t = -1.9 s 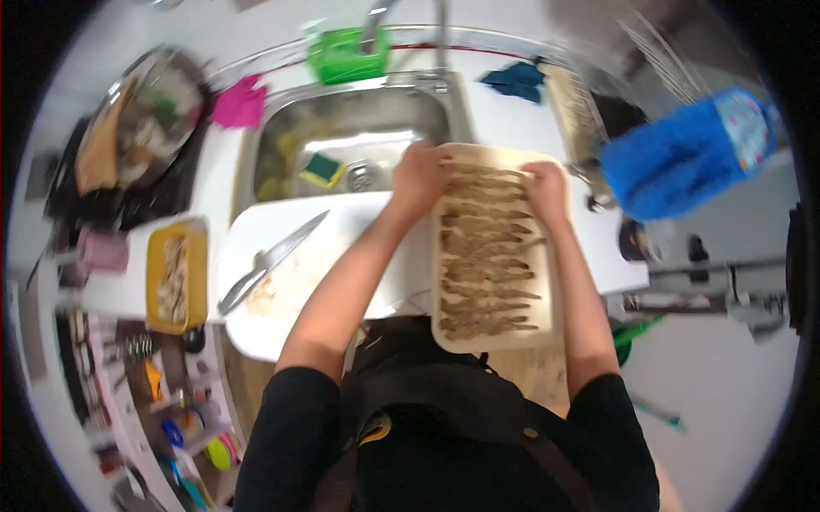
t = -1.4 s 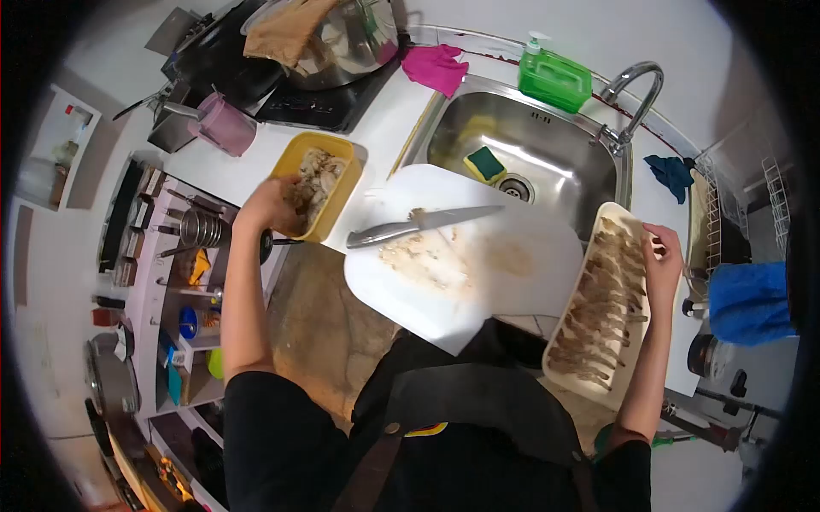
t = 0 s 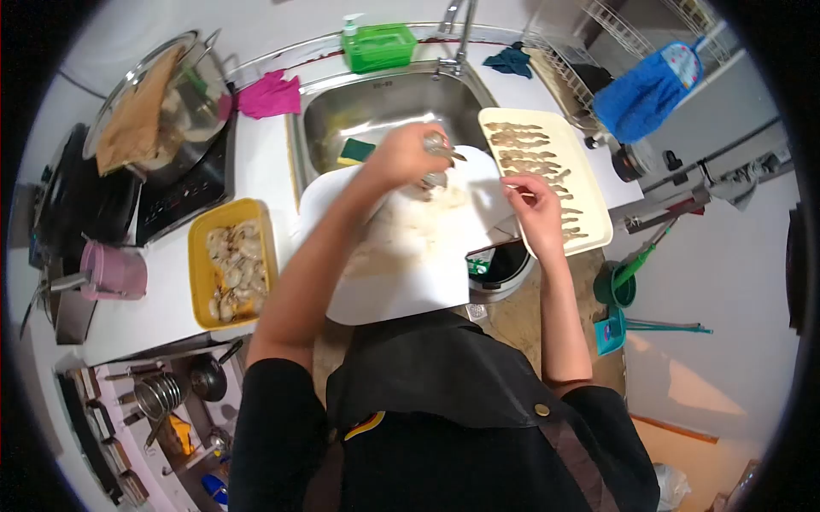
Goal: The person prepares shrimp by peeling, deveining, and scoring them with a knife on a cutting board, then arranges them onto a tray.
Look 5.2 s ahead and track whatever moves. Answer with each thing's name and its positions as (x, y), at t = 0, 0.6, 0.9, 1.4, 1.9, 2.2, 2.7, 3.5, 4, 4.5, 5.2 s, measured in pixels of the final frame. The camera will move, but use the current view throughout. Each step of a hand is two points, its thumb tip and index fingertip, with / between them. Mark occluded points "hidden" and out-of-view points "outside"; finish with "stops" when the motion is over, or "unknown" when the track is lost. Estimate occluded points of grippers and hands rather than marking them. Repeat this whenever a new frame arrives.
steel kitchen knife: hidden (374, 205) (361, 217) (361, 245) (374, 257) (360, 268) (375, 253) (363, 264) (362, 270) (379, 255) (340, 208)
handful of raw shrimp: (436, 160) (458, 179) stops
raw tail-on shrimp: hidden hidden (454, 204) (395, 244) (397, 248) (398, 243) (397, 243) (392, 240) stops
left hand: (444, 167)/(446, 152) (370, 224)/(375, 197) (357, 247)/(356, 211) (355, 279)/(356, 241) (355, 288)/(371, 253) (336, 303)/(353, 267) (362, 276)/(377, 240) (349, 292)/(359, 256) (350, 298)/(358, 261) (367, 279)/(379, 242) (337, 234)/(350, 208)
right hand: (506, 191)/(502, 182) (471, 207)/(469, 199) (462, 213)/(460, 203) (402, 250)/(400, 242) (410, 249)/(402, 243) (412, 243)/(403, 239) (411, 240)/(399, 237) (413, 237)/(401, 233) (412, 236)/(404, 233) (414, 234)/(409, 230) (420, 230)/(420, 226)

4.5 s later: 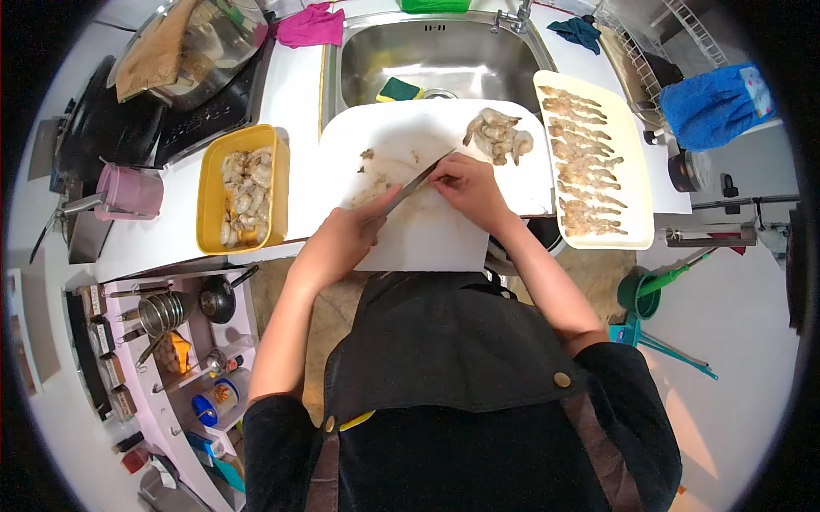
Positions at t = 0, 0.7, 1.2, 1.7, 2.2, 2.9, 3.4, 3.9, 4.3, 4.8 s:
steel kitchen knife: (396, 200) (363, 143) (368, 150) stops
raw tail-on shrimp: (418, 187) (412, 185) (434, 200) (433, 201) (429, 201) (406, 196) (392, 194) (386, 190) (395, 196) (398, 199)
left hand: (375, 224)/(396, 186) (352, 171)/(371, 145) (420, 206)/(426, 198) (426, 206)/(427, 201) (420, 202)/(423, 199) (398, 198)/(402, 199) (385, 199)/(388, 190) (372, 193)/(376, 186) (366, 190)/(371, 182) (357, 192)/(362, 186)
right hand: (438, 184)/(433, 178) (445, 181)/(446, 177) (448, 203)/(447, 196) (440, 209)/(443, 203) (435, 208)/(433, 199) (413, 203)/(409, 198) (395, 200)/(394, 195) (393, 192)/(392, 190) (380, 194)/(376, 189) (371, 199)/(363, 192)

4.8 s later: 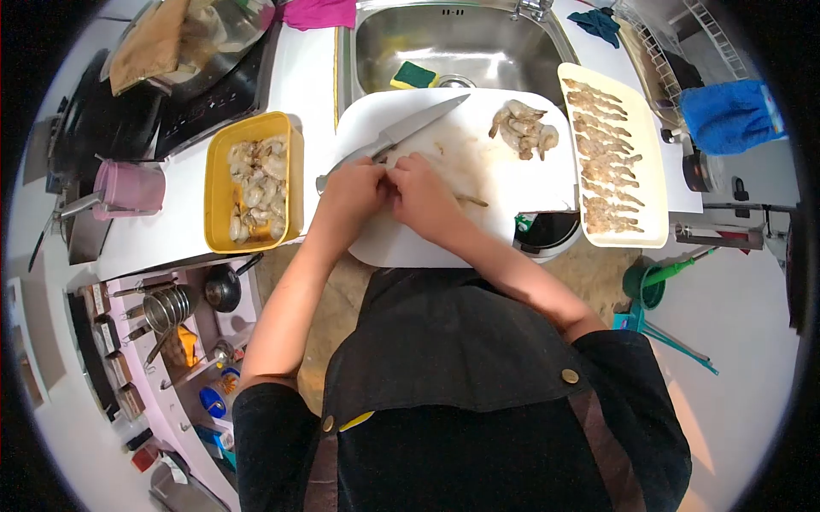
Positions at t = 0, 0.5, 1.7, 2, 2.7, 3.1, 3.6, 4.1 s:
raw tail-on shrimp: (423, 193) (427, 187) (446, 191) (440, 191) (408, 184) (364, 171) (492, 150) (607, 87)
left hand: (380, 185)/(385, 178) (415, 188)/(423, 183) (433, 193)/(436, 192) (405, 175)/(409, 169) (370, 186)/(379, 170) (327, 168)/(343, 153) (428, 150)/(449, 159) (588, 74)/(580, 81)
right hand: (394, 193)/(386, 185) (434, 193)/(433, 185) (449, 196)/(450, 191) (470, 196)/(469, 189) (442, 185)/(439, 176) (366, 170)/(361, 160) (536, 151)/(535, 139) (630, 96)/(628, 94)

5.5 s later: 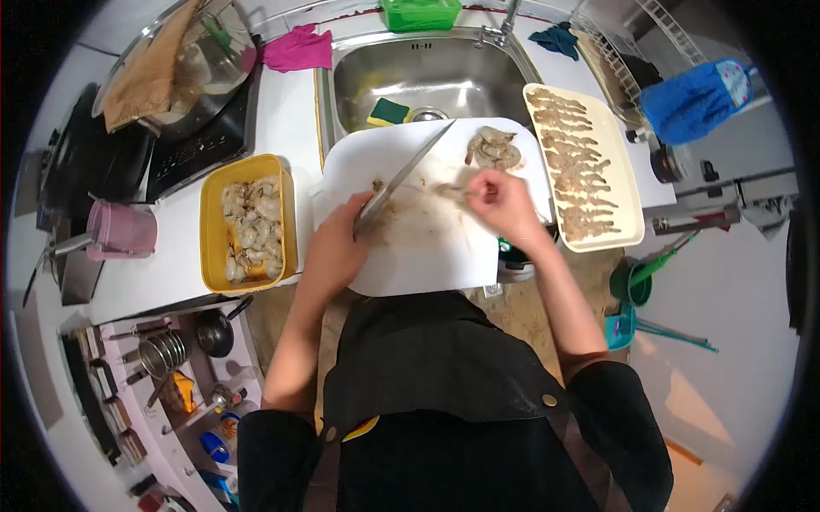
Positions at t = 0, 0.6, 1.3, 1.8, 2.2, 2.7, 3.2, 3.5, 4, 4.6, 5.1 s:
steel kitchen knife: (387, 192) (392, 219) (398, 221) (364, 242) (385, 239) (377, 238) (362, 250) (376, 180) (382, 185) stops
raw tail-on shrimp: (451, 192) (427, 203) (433, 206) (435, 206) (438, 203) (431, 205) (435, 210) (432, 197) (439, 196) (444, 227) (446, 225)
left hand: (361, 233)/(367, 197) (369, 248)/(383, 218) (376, 250)/(388, 218) (341, 277)/(350, 244) (370, 265)/(379, 236) (361, 268)/(367, 236) (345, 279)/(349, 244) (358, 217)/(372, 187) (430, 204)/(432, 196) (430, 236)/(429, 221) (436, 229)/(436, 229)
right hand: (471, 198)/(472, 197) (439, 208)/(439, 202) (444, 209)/(439, 201) (449, 206)/(443, 198) (446, 206)/(444, 197) (423, 212)/(422, 202) (432, 213)/(428, 204) (468, 210)/(467, 201) (453, 199)/(449, 191) (461, 230)/(459, 222) (454, 234)/(456, 228)

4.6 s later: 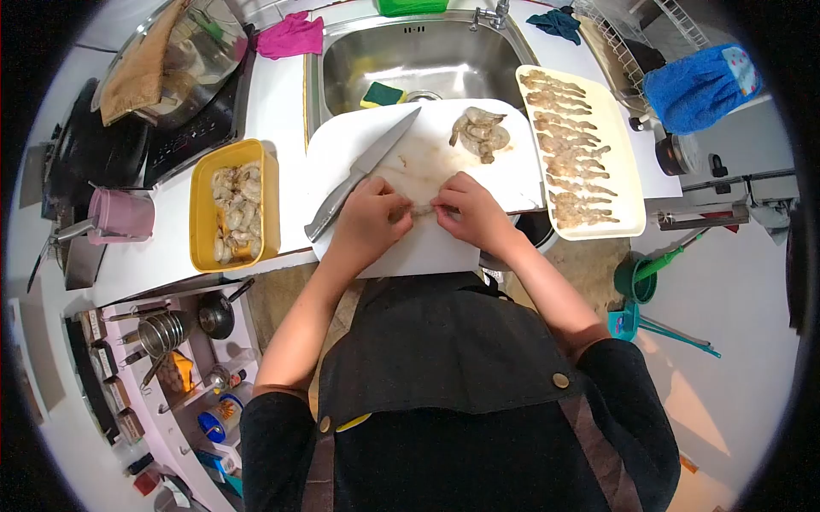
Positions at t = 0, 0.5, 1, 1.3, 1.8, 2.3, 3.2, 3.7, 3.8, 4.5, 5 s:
raw tail-on shrimp: (422, 209) (424, 207) (434, 206) (438, 206) (407, 205) (402, 200) (384, 192) (381, 194) (377, 193) (402, 201) (412, 201)
left hand: (406, 218)/(407, 202) (414, 211)/(414, 210) (422, 207)/(423, 206) (424, 210)/(424, 210) (398, 203)/(401, 199) (392, 202)/(395, 196) (369, 202)/(376, 194) (369, 197)/(372, 195) (360, 196)/(364, 194) (386, 199)/(389, 194) (400, 203)/(402, 197)
right hand: (440, 213)/(438, 204) (433, 217)/(435, 210) (442, 211)/(442, 203) (441, 215)/(443, 206) (416, 210)/(417, 201) (411, 206)/(411, 201) (396, 200)/(391, 195) (386, 203)/(382, 197) (389, 200)/(380, 193) (414, 205)/(416, 197) (416, 207)/(415, 198)

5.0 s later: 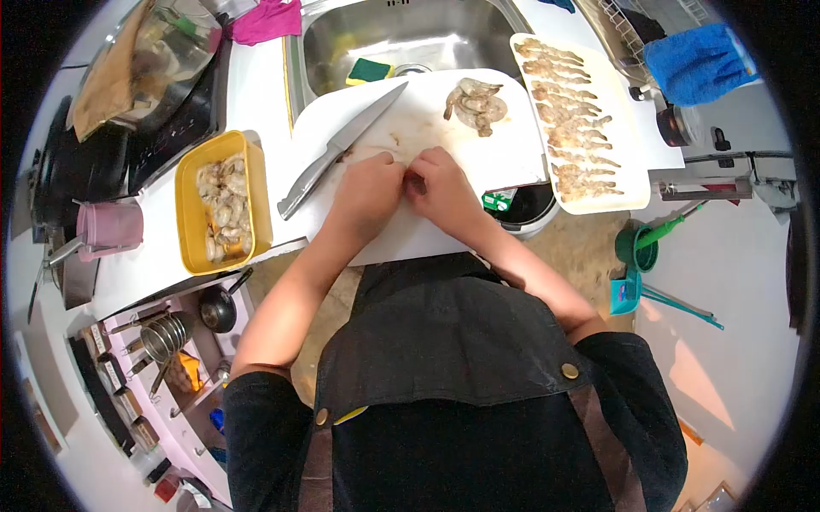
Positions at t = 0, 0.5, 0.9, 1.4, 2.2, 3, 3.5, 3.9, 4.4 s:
raw tail-on shrimp: (407, 180) (419, 178) (402, 177) (398, 176) (430, 126) (570, 70) (563, 75) hidden hidden
left hand: (396, 184)/(397, 177) (411, 178)/(409, 181) (351, 176)/(356, 172) (347, 185)/(352, 180) (374, 143)/(387, 129) (544, 66)/(543, 67) (555, 75)/(558, 77) (395, 97)/(398, 82) (323, 182)/(321, 147)
right hand: (412, 187)/(410, 178) (424, 186)/(425, 179) (451, 186)/(451, 177) (447, 182)/(450, 178) (474, 102)/(473, 94) (596, 86)/(592, 80) (571, 83)/(569, 78) (534, 78)/(519, 65) (483, 63)/(464, 54)

